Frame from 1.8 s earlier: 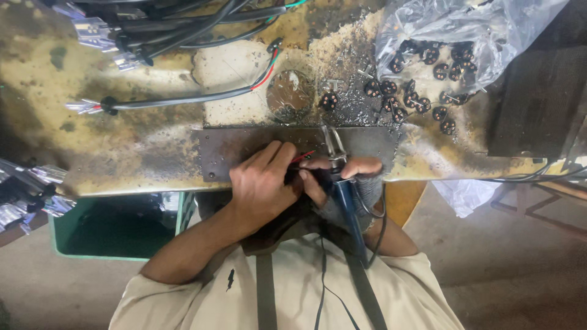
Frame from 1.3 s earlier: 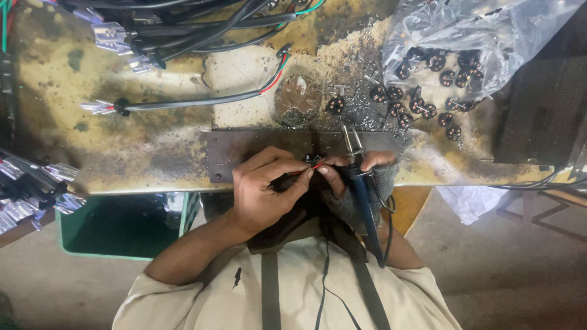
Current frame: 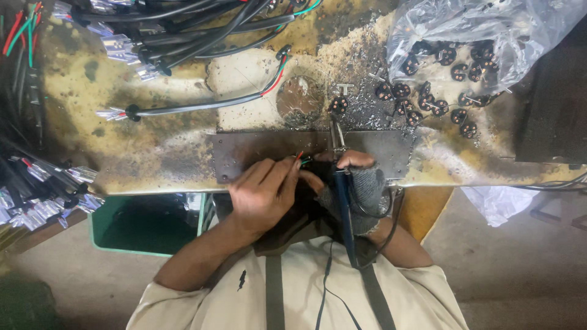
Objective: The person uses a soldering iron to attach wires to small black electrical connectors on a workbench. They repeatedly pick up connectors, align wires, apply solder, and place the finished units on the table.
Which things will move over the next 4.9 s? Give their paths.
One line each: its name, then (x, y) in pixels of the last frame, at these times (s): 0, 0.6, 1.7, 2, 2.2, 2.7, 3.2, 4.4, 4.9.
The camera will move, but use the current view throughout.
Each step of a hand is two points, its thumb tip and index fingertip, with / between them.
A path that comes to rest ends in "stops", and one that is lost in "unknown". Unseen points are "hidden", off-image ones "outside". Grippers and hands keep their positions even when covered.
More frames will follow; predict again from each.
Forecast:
blue-handled soldering iron: (342, 186) (342, 189) (342, 193) (338, 191) (336, 190) (338, 190) (371, 217) (371, 218) (377, 210)
black cable with coloured wires: (295, 163) (288, 176) (286, 178) (280, 183) (290, 176) (296, 171) stops
left hand: (295, 162)/(292, 159) (303, 178)/(302, 171) (298, 179)/(295, 173) (289, 193)/(292, 182) (285, 182)/(286, 172) (299, 173)/(294, 162) (309, 173)/(297, 167) stops
right hand: (307, 174)/(323, 168) (312, 179)/(340, 168) (312, 184)/(340, 169) (309, 181)/(334, 167) (326, 179)/(323, 166) (323, 174)/(329, 168) (358, 189)/(364, 192) (352, 193)/(360, 193) (358, 191)/(365, 182)

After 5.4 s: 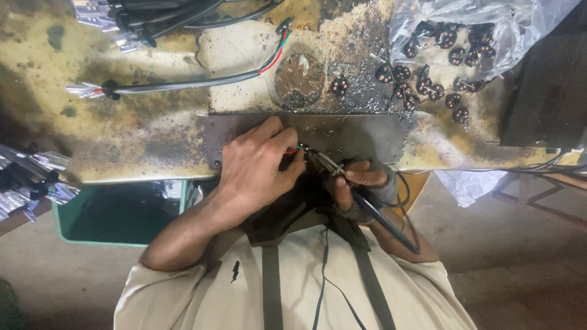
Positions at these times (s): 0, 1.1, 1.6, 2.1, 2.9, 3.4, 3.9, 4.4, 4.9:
blue-handled soldering iron: (360, 197) (364, 159) (388, 109) (320, 156) (336, 148) (325, 152) (349, 154) (362, 155) (360, 158)
black cable with coloured wires: (288, 153) (288, 149) (282, 149) (274, 149) outside outside hidden hidden hidden
black cable with coloured wires: hidden hidden hidden hidden hidden hidden (141, 162) (277, 173) (275, 160)
small round black connector: (303, 148) (302, 145) (296, 143) (288, 142) hidden hidden hidden hidden hidden
small round black connector: hidden hidden (361, 119) (309, 143) (317, 142) (305, 145) (310, 147) stops
left hand: (300, 156)/(287, 150) (300, 152)/(287, 146) (294, 149)/(281, 147) (286, 150)/(276, 146) (176, 69)/(144, 4) outside (145, 157)/(156, 144) (293, 182)/(284, 176) (292, 152)/(290, 146)
right hand: (344, 173)/(356, 169) (349, 147)/(351, 118) (346, 120)/(385, 86) (293, 147)/(315, 137) (304, 137)/(335, 122) (293, 142)/(323, 127) (329, 138)/(344, 128) (322, 153)/(359, 135) (317, 151)/(345, 140)

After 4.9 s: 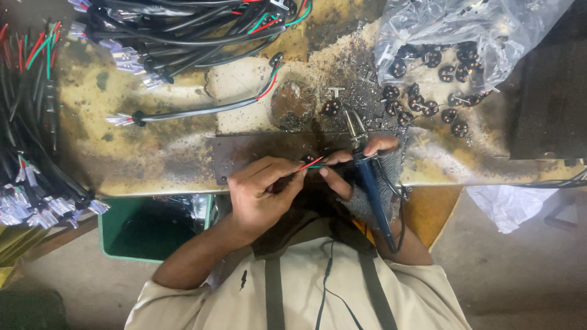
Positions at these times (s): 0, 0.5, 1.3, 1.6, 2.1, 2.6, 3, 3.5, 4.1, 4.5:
blue-handled soldering iron: (367, 176) (365, 179) (355, 181) (345, 187) (377, 215) (378, 217) (374, 225) (388, 219) (385, 220) (358, 209)
black cable with coloured wires: (284, 179) (288, 178) (280, 136) (285, 136) (298, 178) (301, 175) stops
left hand: (300, 171)/(297, 165) (306, 170)/(299, 166) (291, 133)/(283, 132) (296, 138)/(286, 136) (310, 177)/(305, 172) (315, 176)/(307, 169) stops
right hand: (326, 170)/(350, 159) (325, 171)/(347, 161) (332, 170)/(351, 158) (321, 177)/(341, 165) (351, 192)/(365, 190) (355, 191)/(367, 184) (358, 204)/(367, 200) (371, 198)/(379, 192) (363, 198)/(374, 194) (343, 206)/(330, 197)

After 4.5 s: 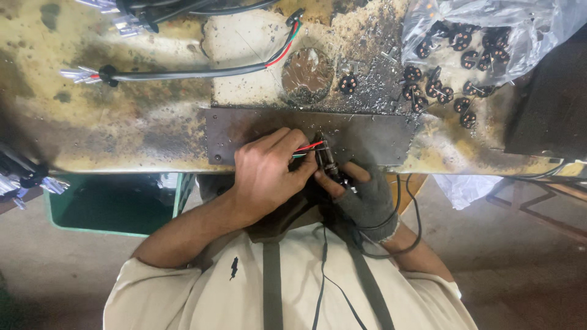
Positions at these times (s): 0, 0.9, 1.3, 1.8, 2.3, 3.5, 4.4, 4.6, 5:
blue-handled soldering iron: (347, 190) (352, 167) (348, 164) (336, 165) (324, 165) (348, 198) (365, 204) (369, 200) (360, 202)
black cable with coloured wires: (298, 151) (295, 151) (270, 123) (274, 147) (286, 155) (296, 149) stops
small round black connector: (314, 147) (302, 131) (297, 125) (305, 143) (303, 138) (307, 143) stops
left hand: (309, 154)/(299, 148) (300, 154)/(298, 147) (280, 108)/(272, 111) (288, 131)/(279, 136) (298, 143)/(294, 137) (302, 150)/(292, 148) stops
right hand: (330, 185)/(321, 177) (314, 145)/(327, 144) (312, 142)/(334, 140) (297, 151)/(324, 146) (301, 158)/(324, 141) (341, 176)/(343, 179) (347, 187)/(358, 180) (350, 172)/(357, 175) (349, 175)/(358, 177)

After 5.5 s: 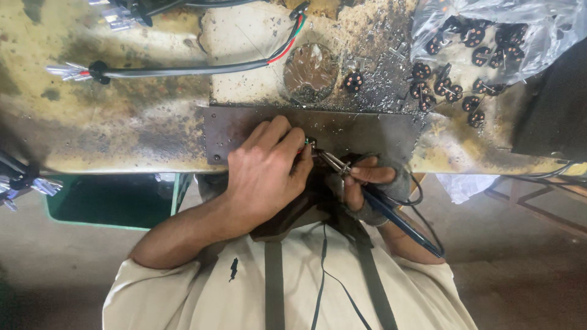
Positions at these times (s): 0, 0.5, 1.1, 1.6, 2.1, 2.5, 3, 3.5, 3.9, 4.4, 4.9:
blue-handled soldering iron: (373, 197) (398, 163) (446, 96) (390, 150) (397, 138) (348, 159) (341, 145) (338, 146) (329, 155) (371, 147) (365, 149)
black cable with coloured wires: (301, 151) (299, 147) (299, 147) (301, 143) (302, 144) (298, 148) outside hidden hidden hidden hidden
black cable with coloured wires: hidden hidden hidden hidden hidden hidden hidden hidden hidden (288, 165) (299, 152)
grey cable with attached connector: (189, 71) (189, 71) (189, 71) (189, 71) (189, 71) (189, 71) (189, 71) outside outside outside hidden
small round black connector: hidden hidden hidden (373, 131) (375, 130) (322, 137) (321, 136) (315, 134) (319, 133) (320, 140) (320, 140)
left hand: (307, 149)/(294, 149) (305, 146)/(293, 147) (306, 143)/(293, 145) (309, 141)/(296, 139) (307, 143)/(296, 141) (303, 149)/(294, 149) (207, 84)/(219, 40) (122, 4)/outside outside (281, 175)/(272, 163) (316, 162)/(303, 151)
right hand: (347, 177)/(355, 176) (364, 141)/(378, 132) (443, 63)/(452, 61) (381, 139)/(381, 125) (372, 134)/(390, 108) (316, 139)/(349, 131) (311, 126)/(340, 120) (310, 125)/(338, 121) (300, 136)/(329, 132) (343, 131)/(373, 125) (327, 140)/(367, 130)

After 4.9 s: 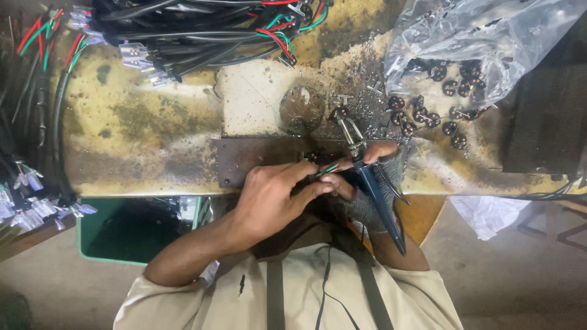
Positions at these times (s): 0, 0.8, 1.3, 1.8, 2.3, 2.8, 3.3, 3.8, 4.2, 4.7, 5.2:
blue-handled soldering iron: (367, 178) (365, 175) (365, 185) (350, 193) (361, 208) (381, 221) (379, 222) (388, 223) (379, 226) (380, 222) (357, 211)
black cable with coloured wires: (305, 182) (310, 186) (292, 186) (280, 142) (291, 186) (301, 177) (305, 176) (307, 174) (308, 174) stops
left hand: (320, 189)/(308, 180) (309, 182)/(307, 175) (311, 181)/(308, 172) (288, 138)/(283, 131) (305, 182)/(303, 172) (317, 176)/(309, 168) (319, 176)/(311, 168) (321, 175)/(311, 170) stops
right hand: (331, 171)/(366, 160) (329, 178)/(360, 151) (329, 171)/(354, 161) (325, 178)/(348, 170) (340, 194)/(363, 179) (360, 195)/(369, 193) (360, 196)/(369, 191) (365, 198)/(375, 198) (363, 201)/(371, 197) (362, 199)/(370, 197) (338, 205)/(331, 196)

